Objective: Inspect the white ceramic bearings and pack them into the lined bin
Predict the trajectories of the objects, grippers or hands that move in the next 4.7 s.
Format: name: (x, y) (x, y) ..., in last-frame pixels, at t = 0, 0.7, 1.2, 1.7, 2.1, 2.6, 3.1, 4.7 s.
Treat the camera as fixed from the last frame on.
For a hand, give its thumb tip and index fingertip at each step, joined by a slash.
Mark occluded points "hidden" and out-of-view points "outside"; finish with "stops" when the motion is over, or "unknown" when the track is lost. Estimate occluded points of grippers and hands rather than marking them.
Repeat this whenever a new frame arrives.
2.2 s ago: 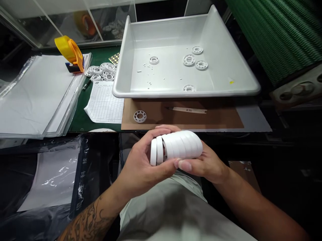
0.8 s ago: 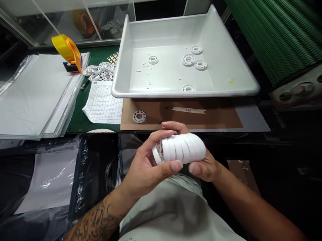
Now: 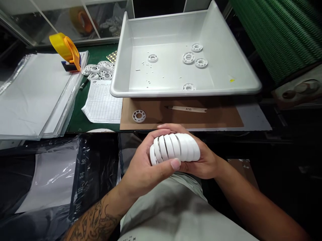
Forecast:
stack of white ceramic bearings: (175, 149) (173, 153) (175, 155) (172, 153) (175, 163) (181, 174) (173, 162) (173, 155)
left hand: (183, 162)/(171, 135) (190, 171)/(167, 138) (188, 176)/(175, 144) (175, 155)/(168, 140) (192, 187)/(175, 149) (203, 209)/(182, 157) (192, 183)/(172, 142) (180, 180)/(170, 136)
right hand: (172, 172)/(161, 130) (168, 166)/(160, 135) (189, 183)/(161, 129) (177, 174)/(160, 141) (179, 189)/(163, 158) (203, 213)/(172, 166) (173, 169)/(157, 139) (164, 187)/(157, 170)

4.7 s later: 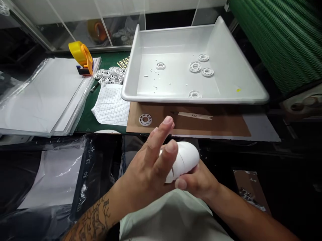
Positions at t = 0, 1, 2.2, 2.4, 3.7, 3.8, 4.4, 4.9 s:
stack of white ceramic bearings: (181, 159) (154, 140) (159, 166) (158, 166) (146, 166) (146, 167) (147, 166) (145, 167)
left hand: (186, 185)/(179, 140) (122, 114)/(159, 125) (178, 191)/(168, 155) (186, 196)/(167, 152) (133, 155)/(164, 151) (132, 155)/(164, 151) (134, 146)/(166, 141) (124, 124)/(155, 145)
right hand: (173, 189)/(165, 173) (162, 154)/(143, 164) (174, 182)/(167, 156) (172, 181)/(162, 162) (189, 144)/(179, 140) (186, 149)/(178, 143) (158, 171)/(156, 161) (190, 136)/(178, 138)

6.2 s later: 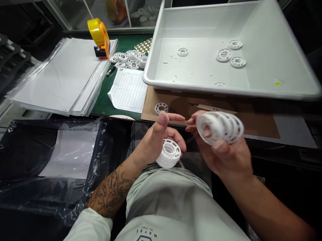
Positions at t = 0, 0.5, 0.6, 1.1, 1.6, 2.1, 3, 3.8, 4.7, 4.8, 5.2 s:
stack of white ceramic bearings: (169, 153) (170, 154) (170, 154) (185, 154) (189, 155) (180, 144) (213, 153) (221, 163) (231, 142) (228, 148) (226, 155)
left hand: (164, 108)/(185, 122) (166, 107)/(185, 119) (167, 108)/(185, 119) (168, 108)/(185, 119) (167, 106)/(181, 110) (158, 96)/(176, 117) (210, 163)/(188, 128) (205, 178)/(198, 135) (193, 164)/(186, 133) (197, 170)/(189, 134) (208, 191)/(194, 136)
right hand: (202, 149)/(195, 137) (178, 161)/(179, 150) (180, 159)/(181, 148) (172, 163)/(176, 157) (171, 160)/(175, 156) (173, 148)/(174, 140) (201, 171)/(192, 147) (190, 160)/(201, 161) (212, 162)/(214, 144) (197, 164)/(202, 148) (199, 171)/(198, 155)

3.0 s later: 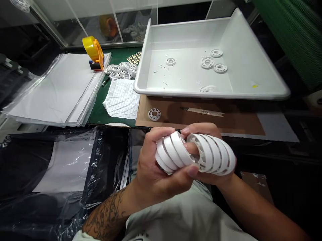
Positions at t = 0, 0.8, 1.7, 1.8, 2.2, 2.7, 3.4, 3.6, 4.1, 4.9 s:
stack of white ceramic bearings: (194, 153) (201, 162) (207, 142) (206, 147) (206, 154) (196, 156) (211, 143) (209, 141) (210, 140) (175, 145)
left hand: (193, 162)/(172, 132) (190, 177)/(180, 138) (176, 164)/(173, 136) (180, 169)/(174, 138) (192, 189)/(178, 139) (196, 197)/(184, 138) (191, 186)/(171, 136) (190, 190)/(171, 136) (188, 192)/(172, 128) (182, 161)/(178, 133)
right hand: (185, 171)/(176, 149) (176, 161)/(185, 161) (194, 162)/(194, 145) (184, 165)/(185, 150) (185, 171)/(183, 157) (179, 174)/(182, 152) (191, 170)/(192, 139) (192, 169)/(191, 140) (189, 166)/(192, 128) (166, 170)/(164, 137)

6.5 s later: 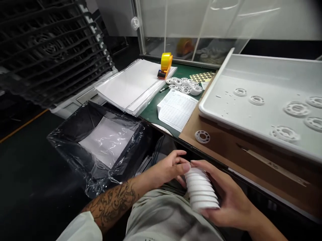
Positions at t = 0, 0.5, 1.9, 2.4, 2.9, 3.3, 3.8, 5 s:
stack of white ceramic bearings: (201, 190) (168, 168) (127, 132) (133, 135) (129, 139) (132, 140) (128, 141) (127, 145)
left hand: (192, 166)/(190, 157) (169, 163)/(174, 158) (130, 131)/(129, 131) (135, 135)/(133, 133) (130, 137)/(129, 137) (134, 138)/(133, 138) (130, 140)/(128, 139) (129, 146)/(127, 144)
right hand: (196, 199)/(191, 163) (177, 181)/(167, 161) (155, 142)/(152, 142) (158, 147)/(158, 146) (161, 148)/(161, 148) (162, 147)/(162, 147) (163, 149)/(162, 148) (163, 150)/(163, 149)

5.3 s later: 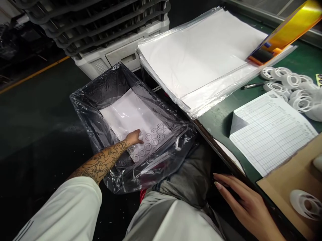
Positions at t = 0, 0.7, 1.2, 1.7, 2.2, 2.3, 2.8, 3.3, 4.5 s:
stack of white ceramic bearings: (140, 137) (135, 140) (137, 140) (137, 141) (138, 142) (135, 140) (132, 140) (134, 137) (146, 134)
left hand: (143, 137)/(141, 133) (136, 142)/(135, 137) (137, 144)/(137, 138) (138, 144)/(138, 139) (139, 145)/(138, 140) (136, 144)/(135, 138) (133, 143)/(133, 139) (134, 141)/(135, 136) (144, 136)/(145, 131)
right hand: (219, 185)/(213, 178) (220, 186)/(213, 178) (220, 186)/(214, 178) (220, 186)/(213, 178) (219, 186)/(212, 178) (219, 186)/(212, 178) (219, 186)/(212, 178) (220, 187)/(213, 179) (159, 135)/(153, 135)

